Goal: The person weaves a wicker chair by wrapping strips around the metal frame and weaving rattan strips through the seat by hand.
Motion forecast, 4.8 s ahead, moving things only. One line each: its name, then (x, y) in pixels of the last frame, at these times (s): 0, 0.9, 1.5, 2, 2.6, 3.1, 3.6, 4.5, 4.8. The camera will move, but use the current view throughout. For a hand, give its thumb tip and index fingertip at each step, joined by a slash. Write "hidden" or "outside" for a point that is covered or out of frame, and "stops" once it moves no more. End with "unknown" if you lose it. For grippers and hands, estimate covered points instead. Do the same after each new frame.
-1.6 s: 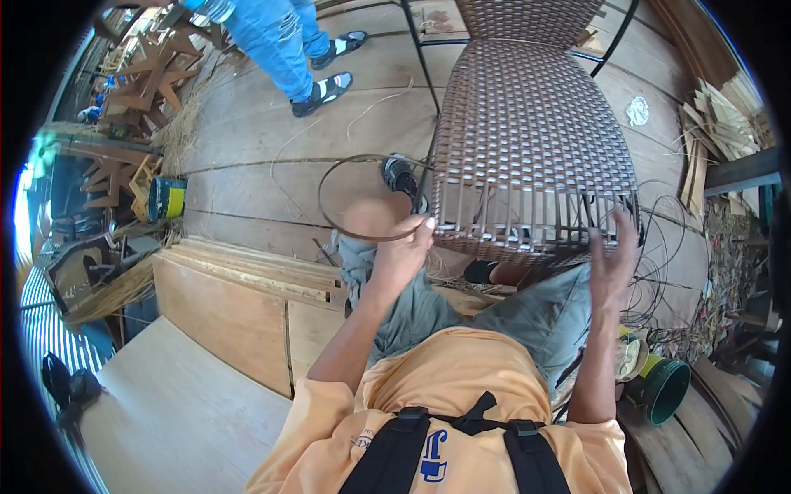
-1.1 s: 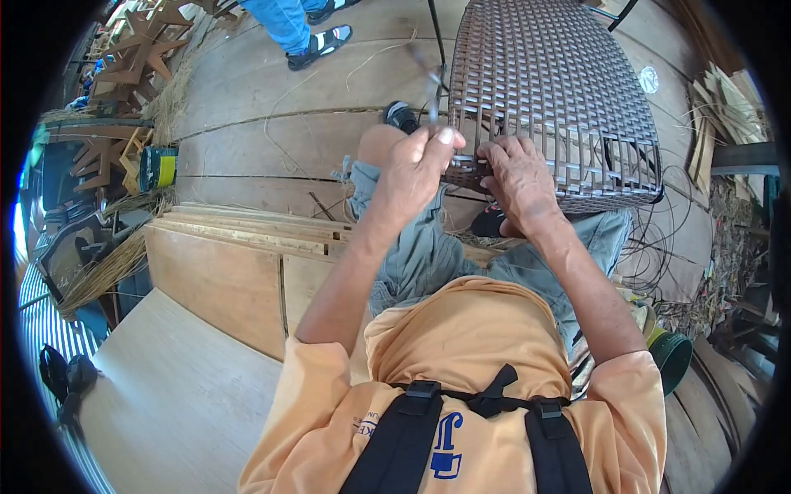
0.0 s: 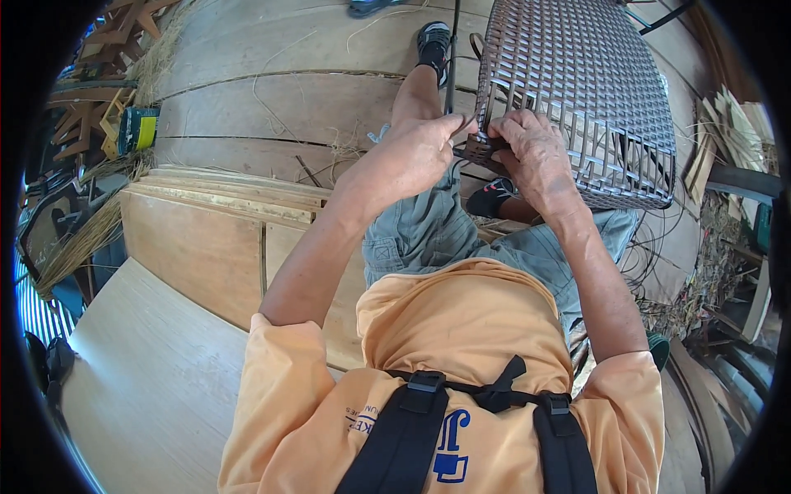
long brown rattan strip: (470, 123) (472, 124) (366, 17) (513, 57) (473, 45) (392, 92) (397, 87) (389, 86) (383, 69)
left hand: (448, 144)/(469, 126) (448, 142)/(470, 126) (367, 56)/(410, 75) (437, 92)/(445, 75) (498, 159)/(498, 131) (481, 129)/(495, 144) (482, 141)/(493, 147) (475, 138)/(486, 145) (470, 138)/(479, 135)
right hand: (507, 154)/(494, 131) (525, 167)/(524, 144) (533, 147)/(531, 130) (522, 98)/(511, 114) (516, 124)/(506, 151) (521, 155)/(521, 133) (493, 159)/(491, 137) (501, 136)/(502, 109) (440, 128)/(441, 124)

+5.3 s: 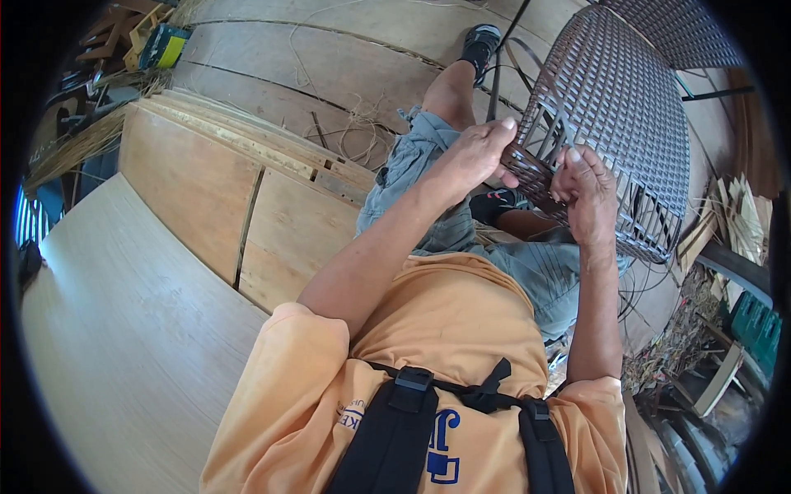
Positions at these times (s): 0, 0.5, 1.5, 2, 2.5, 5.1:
long brown rattan strip: (552, 93) (550, 160) outside (189, 148) (122, 198) (266, 1)
right hand: (574, 152)/(560, 162) (596, 141)/(581, 147) (459, 168)/(454, 150) (481, 118)/(472, 108) (471, 135)/(462, 131) (445, 89)/(445, 80)

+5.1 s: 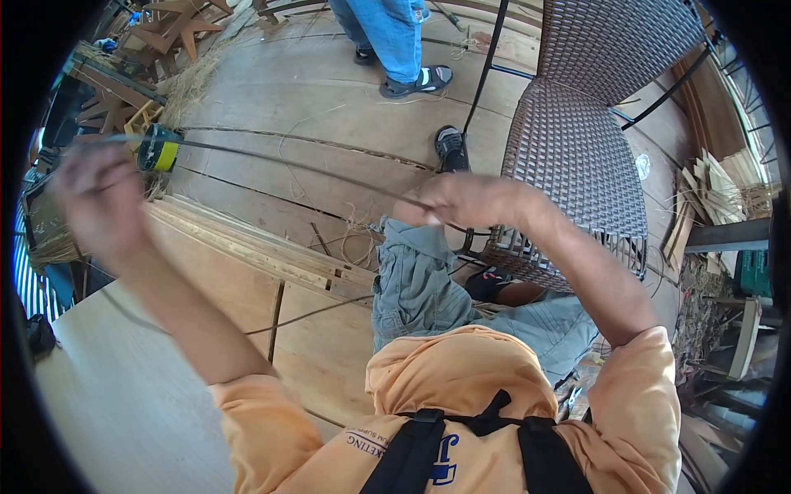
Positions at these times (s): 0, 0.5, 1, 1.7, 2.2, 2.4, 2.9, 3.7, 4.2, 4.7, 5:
long brown rattan strip: (290, 163) (172, 226) (314, 96) (358, 114) (335, 129) (324, 154) (405, 120) (278, 254) (402, 196) (217, 247) (135, 225)
left hand: (82, 160)/(87, 156) (397, 167)/(394, 163) (380, 194)/(383, 183) (174, 163)/(182, 154) (251, 132)/(267, 127) (133, 150)/(137, 146) (457, 257)/(454, 265) (155, 267)/(159, 285) (369, 161)/(356, 128) (142, 211)/(133, 200) (485, 190)/(485, 184)
right hand: (430, 211)/(427, 200) (233, 143)/(214, 117) (346, 114)/(353, 111) (423, 157)/(428, 160) (377, 160)/(363, 133) (472, 209)/(471, 206) (464, 156)/(467, 159) (464, 158)/(464, 156) (403, 150)/(388, 142) (454, 155)/(454, 150) (263, 61)/(271, 54)

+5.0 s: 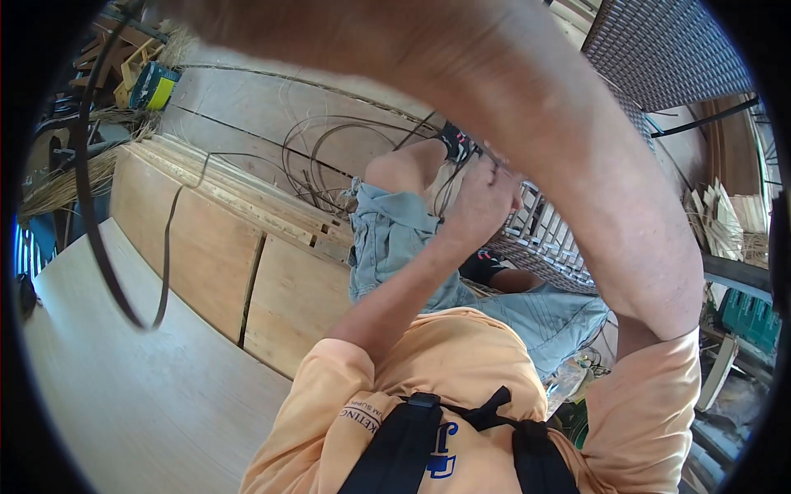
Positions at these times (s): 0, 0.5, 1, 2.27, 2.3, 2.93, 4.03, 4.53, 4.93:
long brown rattan strip: (87, 198) (315, 157) (342, 68) (369, 199) (344, 193) (292, 177) (410, 235) (419, 251) (495, 241)
left hand: (496, 167)/(496, 161) (74, 163)/(72, 171) (401, 153)/(402, 129) (298, 126)/(294, 128) (242, 130)/(238, 131) (253, 217)/(249, 212) (398, 174)/(393, 182) (401, 173)/(399, 176) (479, 258)/(485, 247)
right hand: outside (454, 191)/(447, 191) (345, 83)/(359, 82) (487, 150)/(491, 154) (484, 149)/(488, 153) (487, 151)/(493, 151) (482, 205)/(486, 201) (473, 214)/(479, 202) (547, 191)/(510, 176)

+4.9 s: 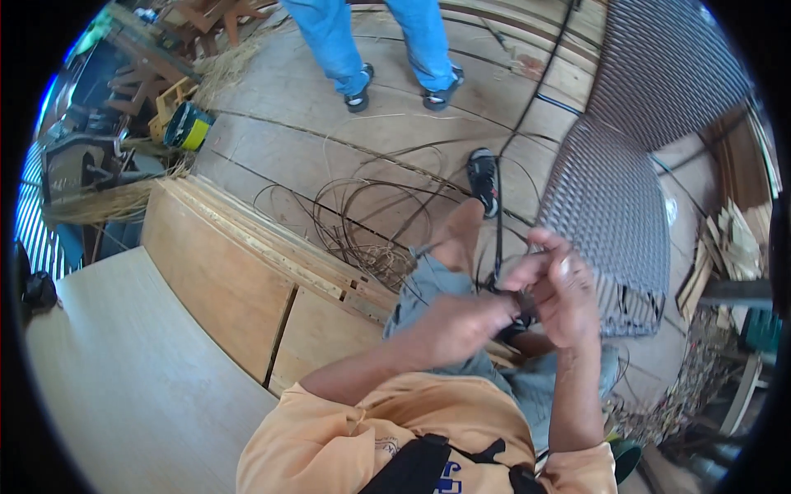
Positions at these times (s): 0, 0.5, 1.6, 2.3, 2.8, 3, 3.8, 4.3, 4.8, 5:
long brown rattan strip: (517, 300) (479, 288) (435, 201) (459, 196) (457, 283) (460, 290) (462, 297) (450, 334) (458, 202) (377, 284)
left hand: (502, 316)/(508, 306) (500, 369)/(505, 350) (456, 256)/(461, 247) (456, 248)/(467, 242) (472, 251)/(478, 244) (463, 250)/(466, 243) (475, 274)/(477, 273) (459, 272)/(461, 280) (387, 197)/(381, 194) (209, 238)/(220, 215)
right hand: (565, 253)/(533, 238) (677, 451)/(686, 451) (563, 289)/(548, 277) (547, 290)/(529, 288) (537, 308)/(533, 309) (526, 308)/(522, 307) (465, 322)/(461, 315) (454, 346)/(453, 332) (536, 365)/(559, 338) (461, 321)/(493, 268)

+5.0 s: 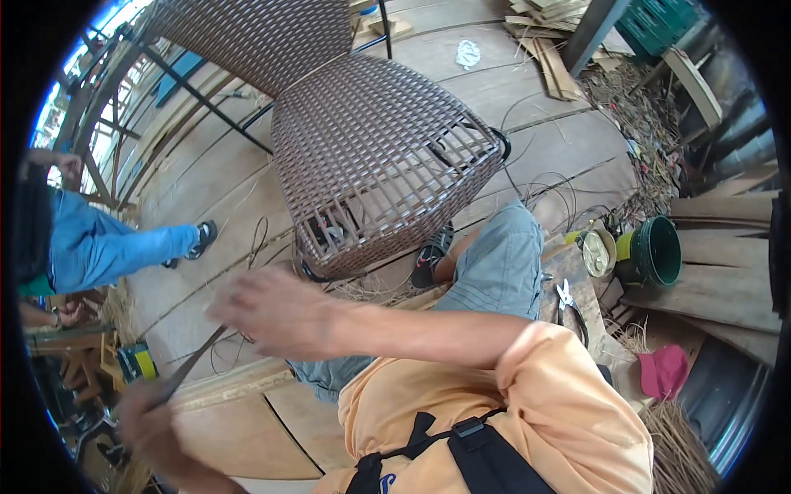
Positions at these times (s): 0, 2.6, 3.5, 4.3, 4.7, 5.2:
long brown rattan strip: (195, 358) (198, 266) (242, 266) (447, 257) (357, 302) (481, 168)
right hand: (261, 336)/(229, 294) (231, 264)/(246, 259) (418, 265)/(419, 279) (749, 278)/(748, 269) unknown

